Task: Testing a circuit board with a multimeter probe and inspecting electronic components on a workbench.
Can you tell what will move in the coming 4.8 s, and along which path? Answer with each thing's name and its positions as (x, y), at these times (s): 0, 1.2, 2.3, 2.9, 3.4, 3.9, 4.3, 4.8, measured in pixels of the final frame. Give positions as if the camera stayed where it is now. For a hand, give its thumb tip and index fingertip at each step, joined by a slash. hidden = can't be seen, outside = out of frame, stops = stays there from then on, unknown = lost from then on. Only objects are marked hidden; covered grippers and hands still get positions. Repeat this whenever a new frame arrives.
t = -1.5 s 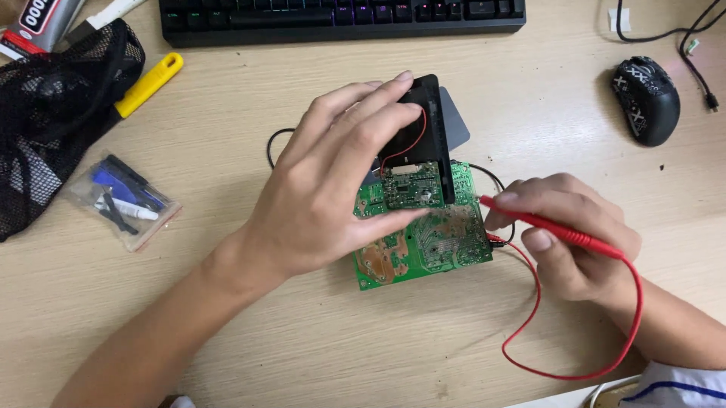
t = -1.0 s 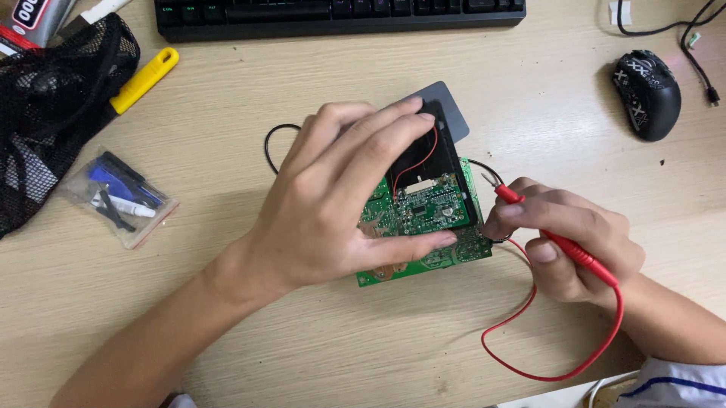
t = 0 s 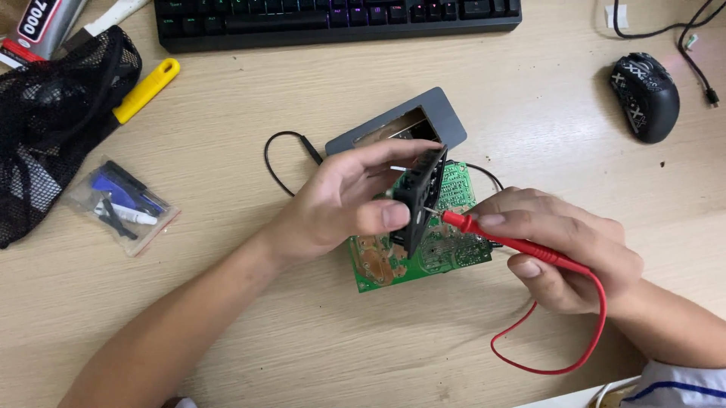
black plastic module with small circuit board: (420, 198) (433, 188) (448, 228) (448, 233) (453, 241) (450, 236) (448, 235) (406, 183)
red multimeter probe: (505, 239) (509, 187) (520, 223) (522, 226) (528, 232) (522, 228) (518, 227) (509, 197)
left hand: (406, 210)/(440, 151) (443, 247)/(439, 152) (456, 292)/(464, 177) (453, 293)/(461, 185) (454, 298)/(463, 186) (455, 294)/(461, 183) (452, 292)/(458, 182) (425, 230)/(424, 134)
right hand: (524, 264)/(494, 222) (519, 194)/(475, 172) (522, 235)/(490, 204) (527, 241)/(492, 209) (539, 249)/(497, 215) (531, 242)/(491, 209) (523, 240)/(490, 209) (515, 208)/(486, 177)

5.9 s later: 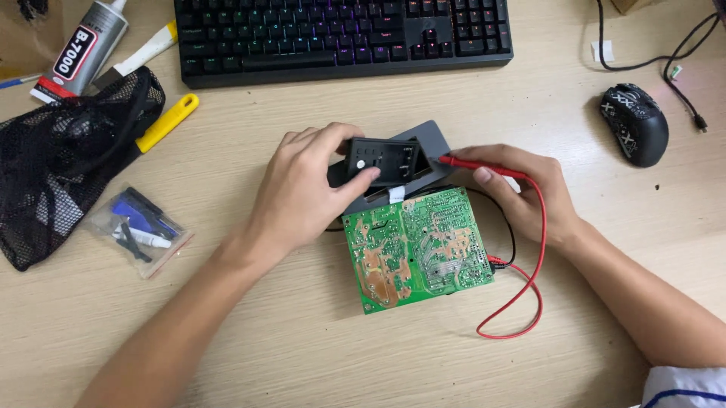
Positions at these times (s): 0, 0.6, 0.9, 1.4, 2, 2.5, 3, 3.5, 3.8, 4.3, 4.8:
black plastic module with small circuit board: (381, 162) (369, 147) (382, 160) (384, 157) (382, 161) (387, 168) stops
red multimeter probe: (482, 167) (467, 191) (466, 190) (465, 191) (466, 191) (470, 178) (471, 181) (466, 200) (468, 188) (494, 184) (479, 188)
left hand: (373, 175)/(359, 138) (344, 139)/(343, 128) (349, 154)/(343, 155) (375, 187)/(390, 134) (375, 196)/(382, 134) (377, 202)/(380, 143) (385, 202)/(390, 145) stops
right hand: (476, 170)/(457, 156) (460, 195)/(444, 180) (459, 195)/(445, 179) (459, 194)/(444, 180) (458, 194)/(444, 179) (467, 185)/(455, 169) (467, 185)/(453, 168) (463, 225)/(447, 200) (464, 209)/(452, 186) (494, 195)/(477, 179) (471, 195)/(457, 181)

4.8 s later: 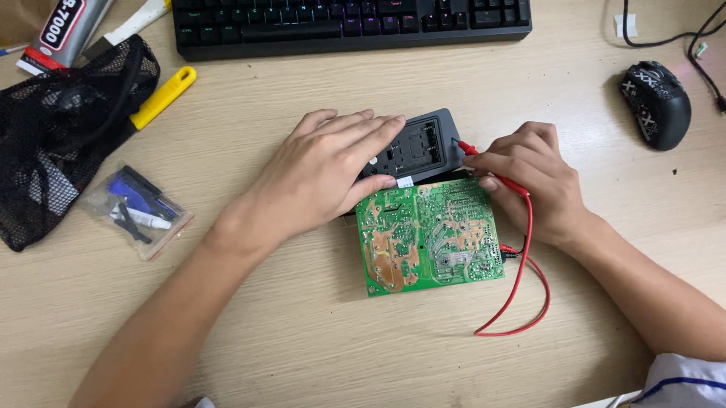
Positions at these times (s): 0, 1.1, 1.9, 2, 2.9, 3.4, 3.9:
red multimeter probe: (493, 169) (494, 158) (514, 218) (514, 218) (511, 218) stops
left hand: (391, 184)/(400, 123) (392, 182)/(397, 122) (368, 148)/(374, 133) (371, 145)/(374, 137) (381, 145)/(375, 137) (367, 144)/(371, 137) (365, 145)/(370, 137)
right hand: (485, 176)/(470, 161) (492, 161)/(472, 150) (514, 219)/(492, 216) (513, 217)/(490, 214) (506, 215)/(478, 213) (502, 221)/(477, 216) (499, 216)/(473, 207)

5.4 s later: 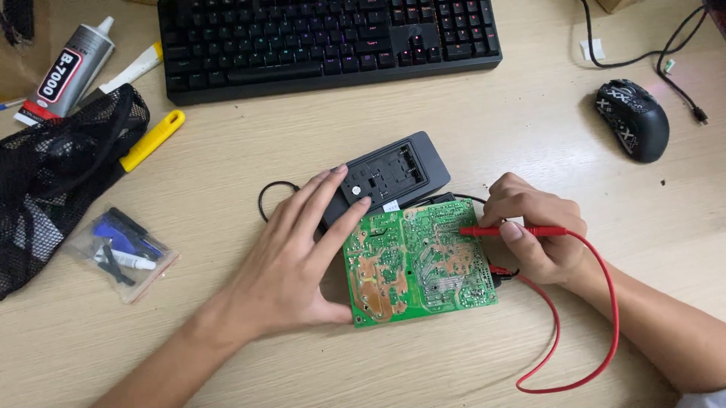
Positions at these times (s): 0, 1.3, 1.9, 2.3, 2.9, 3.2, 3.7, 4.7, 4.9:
red multimeter probe: (513, 231) (500, 247) (507, 262) (521, 276) (537, 239) (522, 252) (519, 239) (502, 290) (502, 265)
left hand: (357, 319)/(366, 200) (390, 337)/(388, 235) (392, 335)/(387, 234) (391, 337)/(387, 234) (390, 335)/(389, 235) (391, 336)/(390, 233) (391, 336)/(390, 233) (395, 336)/(389, 232) (383, 343)/(388, 234)
right hand: (507, 224)/(485, 227) (487, 241)/(472, 242) (493, 254)/(478, 256) (500, 265)/(492, 275) (520, 229)/(510, 242) (506, 241)/(493, 248) (505, 227)/(487, 236) (482, 284)/(469, 282) (474, 260)/(468, 268)

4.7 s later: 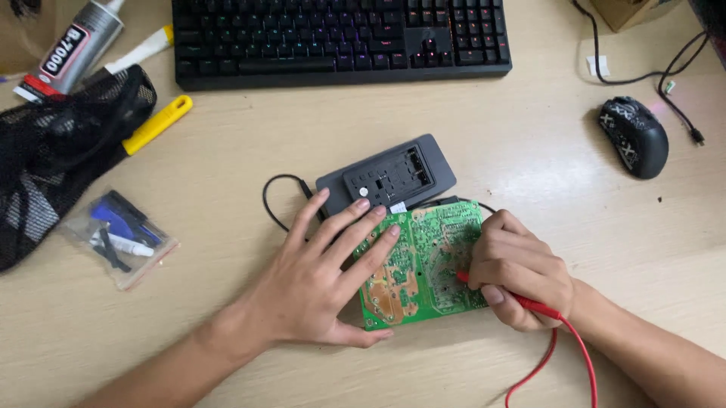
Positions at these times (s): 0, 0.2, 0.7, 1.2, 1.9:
red multimeter probe: (508, 296) (510, 271) (525, 252) (517, 283) (509, 303)
right hand: (490, 288)/(474, 286) (483, 265)/(474, 272) (502, 241)/(498, 239) (498, 259)/(488, 271) (499, 281)/(483, 290)

